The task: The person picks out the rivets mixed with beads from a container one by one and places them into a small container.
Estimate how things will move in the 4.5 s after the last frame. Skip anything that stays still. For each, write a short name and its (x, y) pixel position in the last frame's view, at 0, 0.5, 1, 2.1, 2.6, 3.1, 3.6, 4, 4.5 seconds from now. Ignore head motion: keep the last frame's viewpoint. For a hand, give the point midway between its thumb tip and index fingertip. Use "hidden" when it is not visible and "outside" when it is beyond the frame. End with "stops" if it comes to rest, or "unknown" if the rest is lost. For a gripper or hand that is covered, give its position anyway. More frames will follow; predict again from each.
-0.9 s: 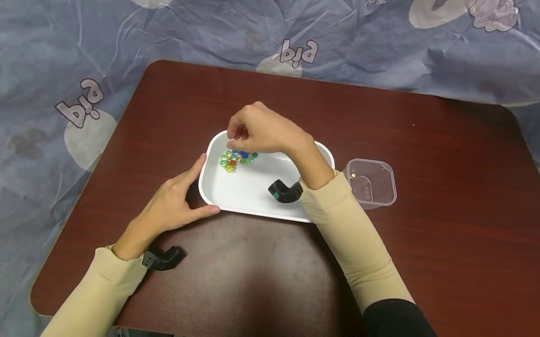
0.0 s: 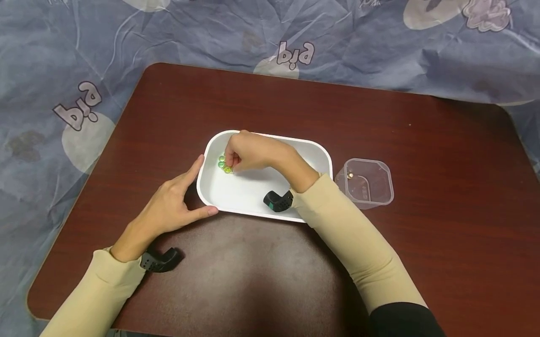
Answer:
small gold rivet: hidden hidden hidden hidden hidden (230, 168) (229, 163) (229, 157) (238, 149)
right hand: (241, 167) (247, 166) (245, 170) (244, 169) (245, 165) (240, 166) (238, 161) (238, 160) (248, 151)

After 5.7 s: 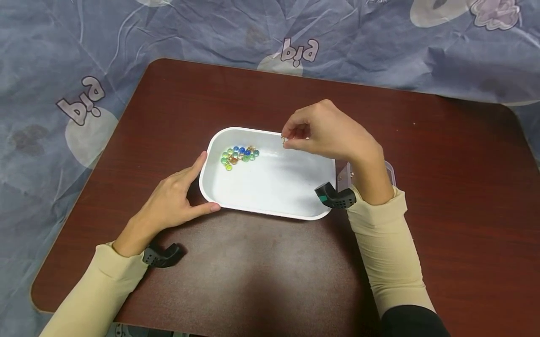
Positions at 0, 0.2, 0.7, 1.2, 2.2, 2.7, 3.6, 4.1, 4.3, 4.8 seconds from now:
small gold rivet: (285, 140) (294, 137) (315, 139) (336, 138) (380, 135) (398, 136) hidden hidden hidden hidden
right hand: (292, 144) (302, 142) (327, 143) (347, 142) (391, 140) (406, 140) (404, 141) (396, 138) (390, 139) (372, 138)

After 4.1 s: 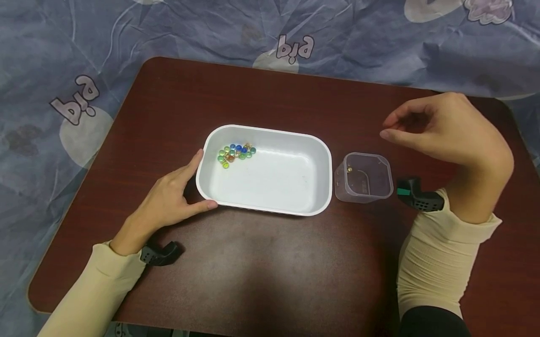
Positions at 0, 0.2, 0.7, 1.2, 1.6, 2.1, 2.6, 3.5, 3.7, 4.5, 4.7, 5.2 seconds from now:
right hand: (391, 133) (385, 133) (368, 133) (344, 133) (330, 131) (313, 131) (283, 134) (255, 141) (258, 143) stops

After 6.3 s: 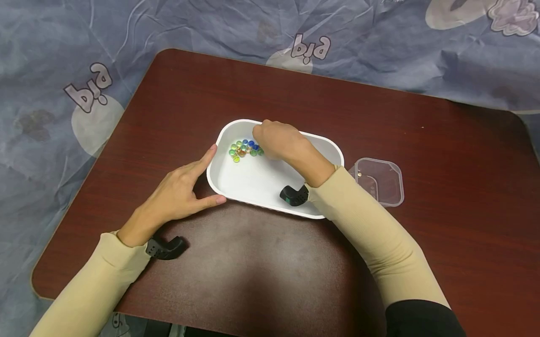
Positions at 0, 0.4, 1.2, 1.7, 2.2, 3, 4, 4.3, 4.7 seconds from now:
small gold rivet: hidden hidden (258, 143) (262, 142) (272, 144) (286, 148) (322, 142) (336, 142) (356, 140)
right hand: (271, 143) (272, 148) (266, 146) (270, 147) (279, 146) (298, 150) (333, 145) (348, 146) (367, 143)

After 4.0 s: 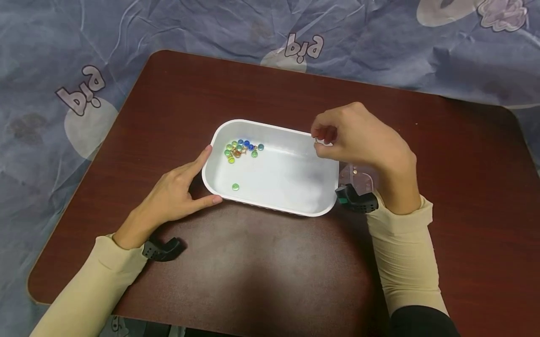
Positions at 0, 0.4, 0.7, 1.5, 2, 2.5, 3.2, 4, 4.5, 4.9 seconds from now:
small gold rivet: (316, 140) (330, 140) (350, 137) (383, 134) (400, 134) (395, 147) hidden hidden hidden hidden
right hand: (327, 143) (342, 143) (361, 141) (391, 138) (409, 139) (420, 141) (417, 137) (392, 138) (371, 134) (356, 131)

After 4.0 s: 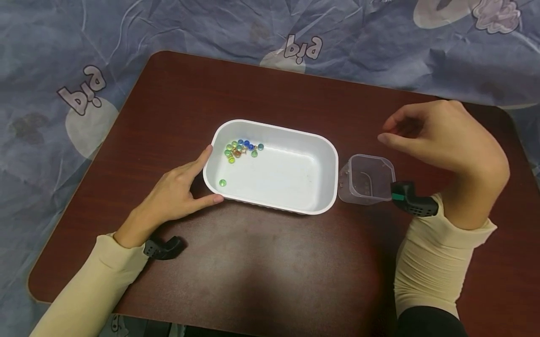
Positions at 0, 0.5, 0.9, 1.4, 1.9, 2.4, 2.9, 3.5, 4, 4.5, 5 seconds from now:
right hand: (390, 137) (369, 133) (354, 130) (330, 129) (307, 129) (285, 124) (263, 121) (258, 143) (267, 144) (263, 150) (263, 151)

